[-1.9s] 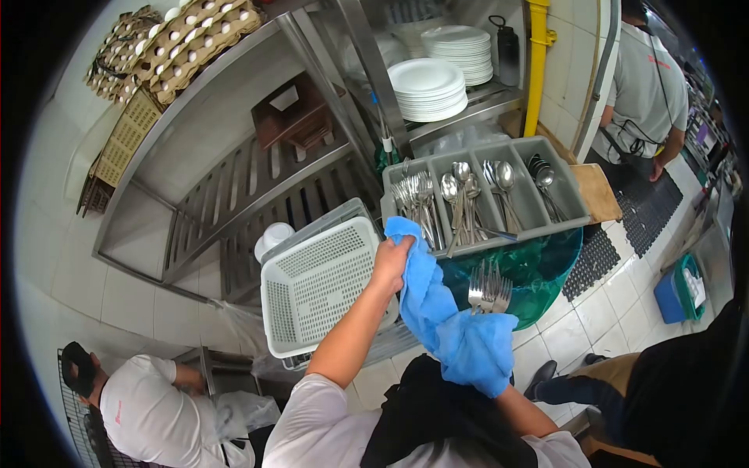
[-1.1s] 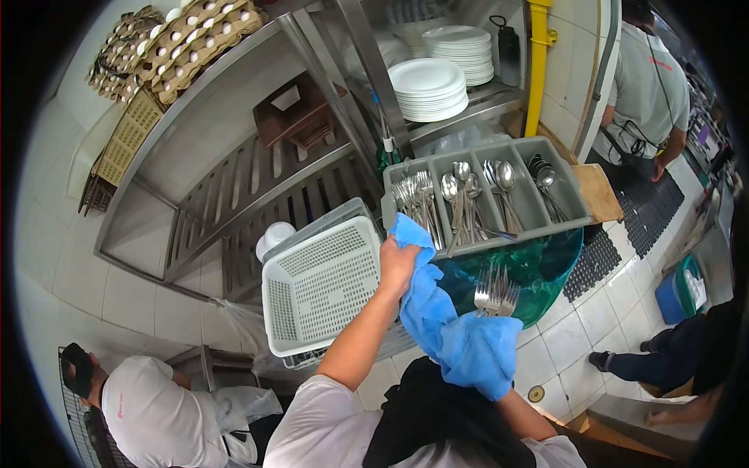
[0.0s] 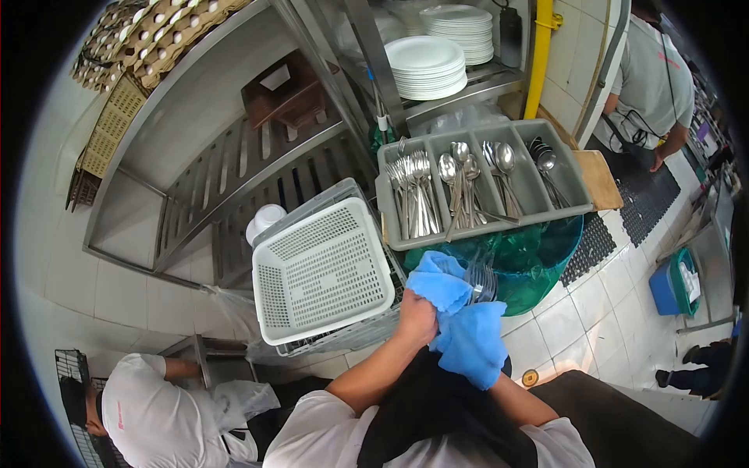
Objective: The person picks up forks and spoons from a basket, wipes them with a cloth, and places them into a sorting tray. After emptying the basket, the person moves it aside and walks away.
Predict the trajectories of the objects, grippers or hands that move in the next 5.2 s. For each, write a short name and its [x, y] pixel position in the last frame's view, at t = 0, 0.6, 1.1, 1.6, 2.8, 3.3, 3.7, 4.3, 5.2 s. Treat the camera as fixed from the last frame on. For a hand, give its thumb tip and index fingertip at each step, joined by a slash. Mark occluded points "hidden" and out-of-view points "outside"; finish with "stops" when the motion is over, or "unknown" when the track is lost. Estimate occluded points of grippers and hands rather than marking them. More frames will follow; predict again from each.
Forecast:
blue cloth: [459, 322] [458, 315] [465, 323] [451, 304] [457, 319] [463, 320] [459, 312] [466, 310] [537, 311]
bunch of metal forks: [480, 284] [466, 300] [475, 296] [481, 287] [484, 285] [479, 299] [469, 306] [479, 297] [570, 293]
left hand: [441, 281]/[440, 270] [441, 265]/[442, 252] [436, 278]/[446, 274] [423, 215]/[433, 221] [451, 285]/[450, 262] [440, 253]/[442, 249] [443, 243]/[436, 224] [442, 247]/[455, 244] [543, 244]/[552, 254]
right hand: [444, 336]/[443, 324] [471, 308]/[453, 310] [444, 349]/[445, 333] [448, 341]/[458, 325] [455, 341]/[458, 328] [453, 346]/[451, 335] [468, 323]/[467, 320] [456, 340]/[456, 332] [517, 319]/[523, 311]

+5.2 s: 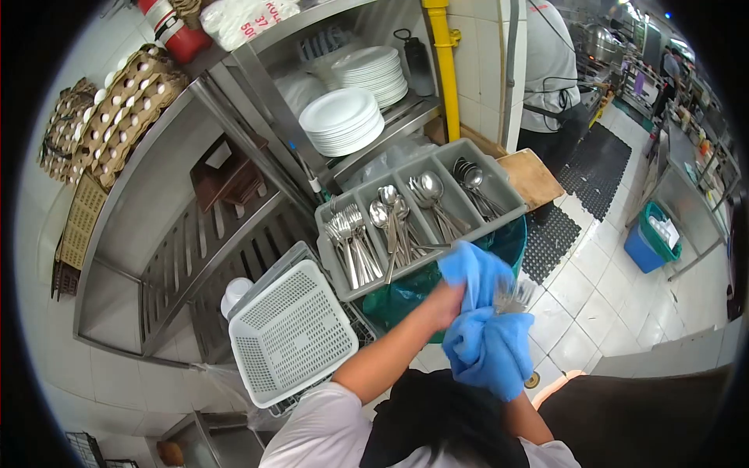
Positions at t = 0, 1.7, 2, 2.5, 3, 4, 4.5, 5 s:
blue cloth: [485, 325] [445, 349] [435, 348] [411, 338] [430, 345] [409, 339] [409, 342] [431, 353]
bunch of metal forks: [513, 298] [441, 318] [441, 314] [428, 316] [430, 301] [400, 331] [414, 332] [430, 321]
left hand: [475, 261]/[489, 266] [406, 313]/[402, 303] [413, 317]/[409, 303] [367, 273]/[368, 266] [404, 315]/[406, 307] [361, 282]/[360, 277] [370, 292]/[371, 284] [397, 323]/[407, 316]
right hand: [463, 338]/[469, 329] [418, 347]/[421, 338] [419, 354]/[427, 343] [423, 360]/[433, 358] [419, 356]/[417, 349] [394, 344]/[397, 324] [420, 326]/[410, 330] [422, 353]/[431, 351]

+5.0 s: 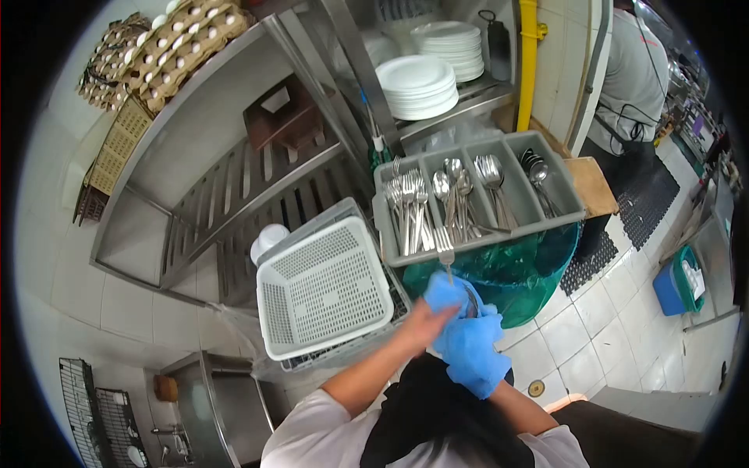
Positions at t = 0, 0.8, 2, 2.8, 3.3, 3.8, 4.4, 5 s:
blue cloth: [468, 337] [450, 319] [446, 322] [441, 305] [448, 327] [435, 313] [435, 302] [433, 302]
bunch of metal forks: [472, 304] [464, 296] [450, 289] [495, 277] [441, 307] [434, 313] [423, 286] [410, 254]
left hand: [446, 299]/[456, 294] [418, 241]/[420, 235] [414, 247]/[417, 244] [371, 193]/[391, 186] [417, 275]/[417, 265] [415, 249]/[406, 247] [413, 236]/[413, 254] [413, 250]/[417, 239]
right hand: [456, 335]/[465, 334] [455, 369]/[459, 348] [446, 370]/[445, 359] [474, 352]/[486, 329] [443, 348]/[446, 340] [426, 349]/[429, 342] [430, 332]/[433, 320] [433, 336]/[444, 327]

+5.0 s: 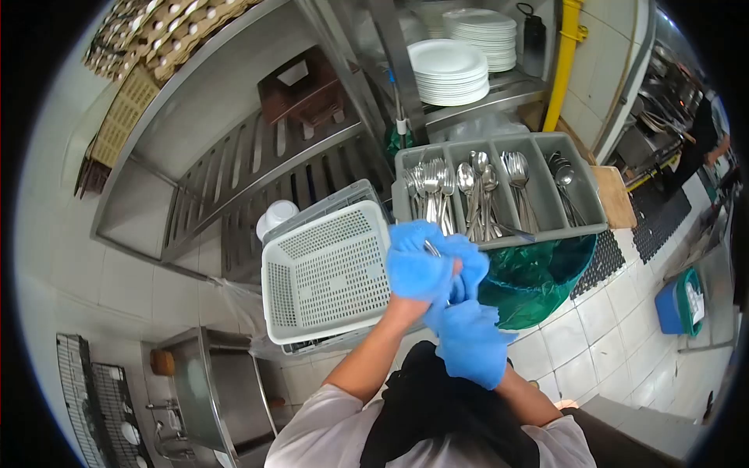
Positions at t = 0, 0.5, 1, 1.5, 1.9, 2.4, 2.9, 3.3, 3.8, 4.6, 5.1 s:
blue cloth: [452, 304] [456, 311] [419, 287] [460, 309] [465, 290] [452, 225] [465, 282] [514, 235] [665, 205] hidden outside
bunch of metal forks: [433, 252] [424, 275] [443, 277] [440, 263] [433, 193] [432, 200] stops
left hand: [439, 250]/[442, 237] [381, 244]/[431, 239] [333, 218]/[376, 217] [446, 228]/[448, 231] [442, 223]/[444, 208] [438, 222]/[436, 213] [447, 344]/[458, 331] [379, 301]/[391, 293] [509, 317]/[509, 266] unknown
right hand: [446, 338]/[458, 329] [451, 331]/[459, 332] [454, 361]/[467, 336] [450, 331]/[463, 320] [463, 330]/[490, 293] [438, 197]/[440, 191] [432, 191]/[426, 191] [588, 163]/[581, 144] [634, 246]/[627, 201] [596, 326]/[592, 325] [557, 326]/[558, 325]

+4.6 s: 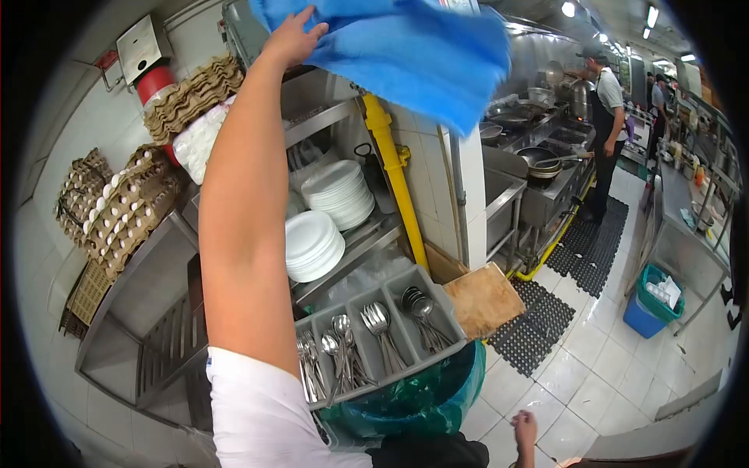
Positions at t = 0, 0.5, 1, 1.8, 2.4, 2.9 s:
blue cloth: [404, 53] [222, 244] stops
white perforated plastic basket: [262, 423] [262, 423] [262, 423] [262, 423] [262, 423] [237, 433]
left hand: [321, 36]/[311, 18] [236, 259]/[220, 231] outside outside outside outside/[216, 466]
right hand: [522, 410]/[520, 410] [477, 427]/[481, 424] [352, 381]/[354, 371] [328, 369]/[343, 356] [338, 359]/[340, 344] [271, 383]/[269, 374]

